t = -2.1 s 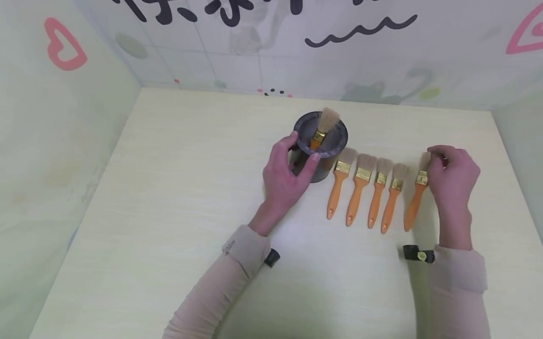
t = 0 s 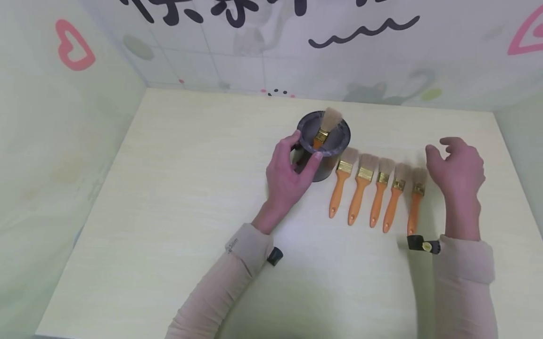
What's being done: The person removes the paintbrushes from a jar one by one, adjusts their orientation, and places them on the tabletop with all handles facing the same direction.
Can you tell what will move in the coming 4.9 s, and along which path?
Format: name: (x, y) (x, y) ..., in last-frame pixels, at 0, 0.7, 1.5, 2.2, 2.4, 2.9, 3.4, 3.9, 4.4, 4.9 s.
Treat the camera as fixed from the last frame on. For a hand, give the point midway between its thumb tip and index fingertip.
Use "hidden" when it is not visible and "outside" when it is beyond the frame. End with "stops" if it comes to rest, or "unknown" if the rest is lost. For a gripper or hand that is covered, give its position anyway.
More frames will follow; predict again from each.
orange-handled paintbrush: (318, 142) (318, 142) (318, 142) (321, 140) (323, 137) (329, 128) (335, 120) (362, 112) (431, 126) (457, 169)
right hand: (429, 142) (393, 115) (329, 119) (331, 115) (332, 112) (343, 102) (357, 92) (398, 83) (481, 112) (493, 146)

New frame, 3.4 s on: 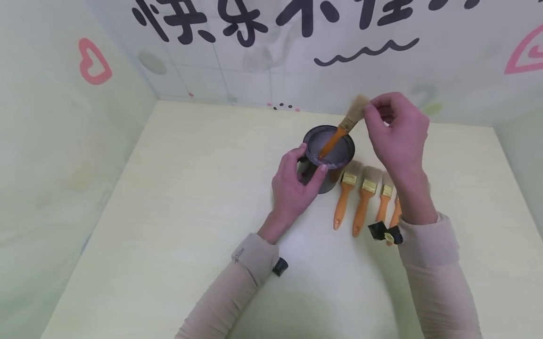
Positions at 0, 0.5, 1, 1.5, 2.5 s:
orange-handled paintbrush: (340, 133) (366, 126) (432, 140) (458, 181) hidden
right hand: (361, 107) (400, 100) (479, 128) (492, 160) unknown

